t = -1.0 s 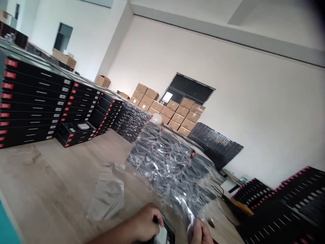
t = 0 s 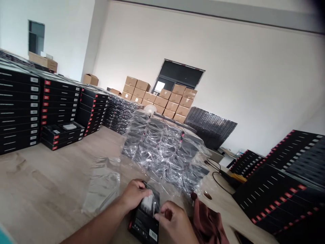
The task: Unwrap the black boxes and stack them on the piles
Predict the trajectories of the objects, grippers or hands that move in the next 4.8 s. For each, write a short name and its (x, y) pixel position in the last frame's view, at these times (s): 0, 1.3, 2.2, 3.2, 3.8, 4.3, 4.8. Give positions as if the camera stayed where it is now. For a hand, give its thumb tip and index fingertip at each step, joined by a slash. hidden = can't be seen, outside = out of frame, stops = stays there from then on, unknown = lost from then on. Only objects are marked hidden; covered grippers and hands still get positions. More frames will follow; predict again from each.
black charger box: (146, 216) (147, 227) (146, 217) (146, 211) (155, 204) (155, 202) (158, 201)
clear plastic bag: (157, 195) (167, 194) (164, 187) (164, 184) (165, 179) (161, 183) (161, 191)
left hand: (152, 191)/(146, 196) (149, 213)/(155, 201) (150, 198)/(154, 188) (146, 188)/(149, 184) (152, 182)/(153, 178) (145, 205)/(144, 196) (142, 210)/(146, 200)
right hand: (158, 209)/(160, 212) (175, 197)/(172, 197) (167, 198)/(162, 192) (168, 197)/(167, 200) (175, 193)/(173, 196) (159, 212)/(158, 198) (154, 219)/(153, 198)

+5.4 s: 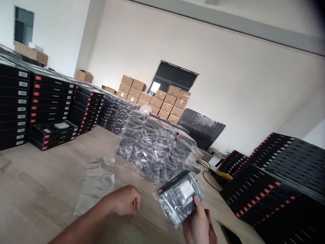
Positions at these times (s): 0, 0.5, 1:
black charger box: (180, 197) (185, 203) (150, 173)
clear plastic bag: (176, 200) (176, 212) (149, 186)
left hand: (135, 215)/(139, 210) (141, 225)/(141, 225) (149, 193)/(148, 179)
right hand: (189, 195)/(184, 190) (194, 198)/(190, 195) (154, 195)/(148, 199)

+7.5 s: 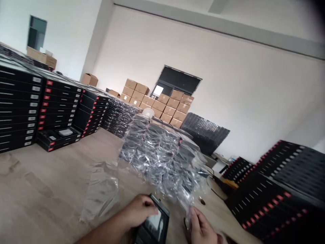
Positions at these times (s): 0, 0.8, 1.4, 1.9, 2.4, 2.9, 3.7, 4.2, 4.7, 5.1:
black charger box: (153, 222) (144, 224) (143, 227) (143, 228) (136, 228) (139, 234) (140, 229) (138, 226) (140, 224) (140, 220)
left hand: (157, 210)/(157, 215) (150, 194)/(148, 205) (152, 205)/(147, 210) (152, 207)/(147, 209) (141, 212)/(147, 193) (146, 225)/(147, 206) (146, 216)/(149, 202) (144, 208)/(149, 200) (145, 203)/(148, 194) (145, 200)/(149, 192)

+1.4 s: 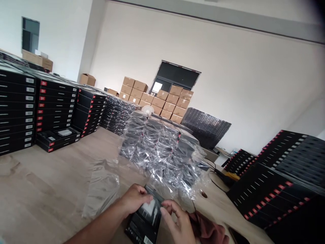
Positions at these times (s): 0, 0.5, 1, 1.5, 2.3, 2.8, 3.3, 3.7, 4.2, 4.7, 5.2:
black charger box: (145, 218) (145, 219) (138, 220) (142, 225) (142, 220) (141, 218) (142, 216) (142, 213) (143, 210) (142, 213) (140, 223)
clear plastic bag: (168, 190) (169, 189) (172, 190) (169, 194) (170, 190) (169, 191) (170, 188) (168, 189) (168, 186) (167, 189) (169, 197)
left hand: (153, 197)/(149, 203) (153, 199)/(148, 202) (142, 204)/(148, 186) (147, 216)/(148, 199) (147, 208)/(150, 195) (145, 201)/(151, 193) (146, 196)/(149, 188) (146, 194)/(150, 185) (148, 190)/(153, 184) (146, 194)/(151, 190) (145, 211)/(153, 200)
right hand: (160, 210)/(160, 207) (165, 206)/(164, 198) (181, 202)/(180, 201) (166, 199)/(164, 214) (164, 202)/(161, 211) (165, 204)/(160, 203) (169, 200)/(167, 206) (173, 198)/(173, 203) (169, 199)/(168, 206) (170, 201)/(169, 203) (174, 200)/(172, 200)

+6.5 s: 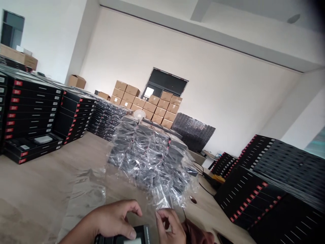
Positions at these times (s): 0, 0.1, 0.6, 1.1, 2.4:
black charger box: (124, 238) (123, 241) (134, 239) (132, 234) (140, 218)
clear plastic bag: (164, 199) (163, 202) (162, 202) (160, 202) (156, 188)
left hand: (133, 240)/(142, 218) (132, 240)/(139, 218) (136, 227)/(141, 209) (135, 215)/(141, 204) (137, 197)/(140, 188)
right hand: (158, 213)/(157, 215) (155, 213)/(155, 217) (152, 212)/(151, 214) (157, 215)/(154, 212) (162, 208)/(159, 210)

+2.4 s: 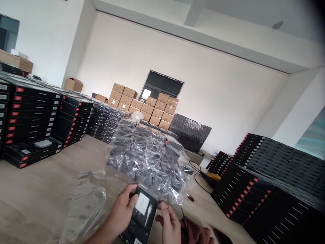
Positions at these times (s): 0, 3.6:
black charger box: (139, 216) (141, 173)
clear plastic bag: (154, 186) (141, 189)
right hand: (160, 205)/(157, 208) (143, 213)/(139, 224)

